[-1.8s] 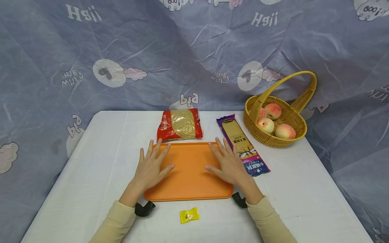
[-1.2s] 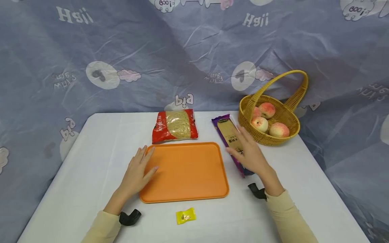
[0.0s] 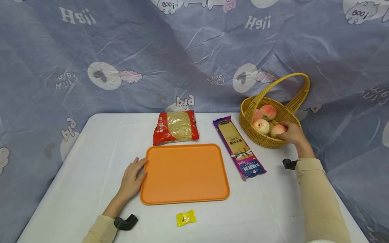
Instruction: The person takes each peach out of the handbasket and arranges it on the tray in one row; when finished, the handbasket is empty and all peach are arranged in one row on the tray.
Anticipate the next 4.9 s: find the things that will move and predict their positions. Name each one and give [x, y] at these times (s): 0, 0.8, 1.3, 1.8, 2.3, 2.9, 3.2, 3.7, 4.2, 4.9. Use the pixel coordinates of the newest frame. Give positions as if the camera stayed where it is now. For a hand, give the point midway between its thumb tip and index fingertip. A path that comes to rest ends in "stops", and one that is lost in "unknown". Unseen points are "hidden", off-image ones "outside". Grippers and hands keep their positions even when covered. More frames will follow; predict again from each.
pink and yellow peach: [278, 131] [285, 126] [260, 127] [194, 134] [162, 151] [155, 160] [154, 164] stops
right hand: [283, 128] [291, 122] [268, 124] [200, 134] [167, 150] [160, 159] [159, 162] [159, 164] [168, 161] [257, 120]

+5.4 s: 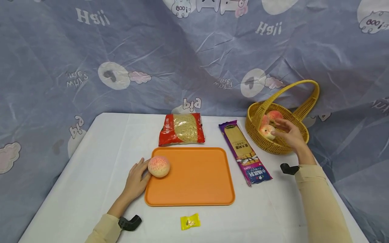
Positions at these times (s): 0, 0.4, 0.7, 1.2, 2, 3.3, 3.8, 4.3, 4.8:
pink and yellow peach: [267, 132] [268, 131] [267, 131] [271, 128] [264, 135] [193, 164] [182, 163] [180, 166] [179, 167]
right hand: [278, 125] [273, 129] [271, 130] [276, 125] [270, 132] [196, 162] [188, 162] [185, 165] [185, 166]

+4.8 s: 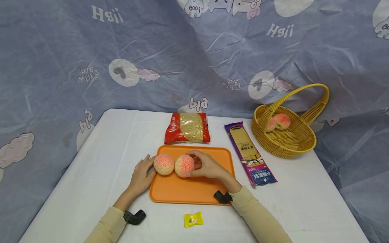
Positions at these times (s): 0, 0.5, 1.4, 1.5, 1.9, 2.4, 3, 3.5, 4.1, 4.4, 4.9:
pink and yellow peach: [269, 124] [269, 124] [269, 124] [269, 124] [269, 124] [269, 124] [269, 124] [271, 123] [274, 122] [278, 121] [279, 137]
right hand: [190, 165] [190, 163] [189, 165] [189, 165] [208, 162] [280, 120] [277, 119] [274, 121] [277, 120] [284, 119] [288, 136]

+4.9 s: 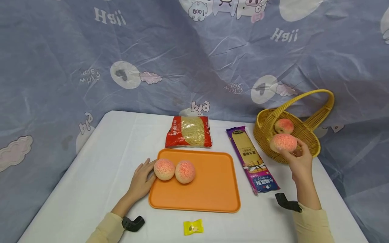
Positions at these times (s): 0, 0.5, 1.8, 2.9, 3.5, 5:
pink and yellow peach: [283, 143] [239, 157] [206, 175] stops
right hand: [292, 142] [246, 157] [211, 174] [215, 170] [268, 142] [288, 122]

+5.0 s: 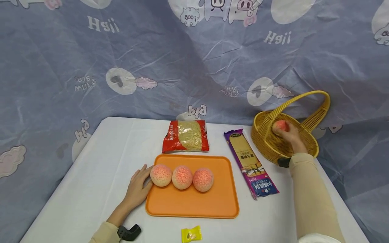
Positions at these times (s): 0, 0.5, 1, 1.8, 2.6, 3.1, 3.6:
pink and yellow peach: [280, 128] [280, 127] [280, 129] [295, 131] [235, 171] [226, 179] [225, 180]
right hand: [285, 124] [284, 124] [289, 126] [301, 129] [240, 171] [230, 179] [229, 180]

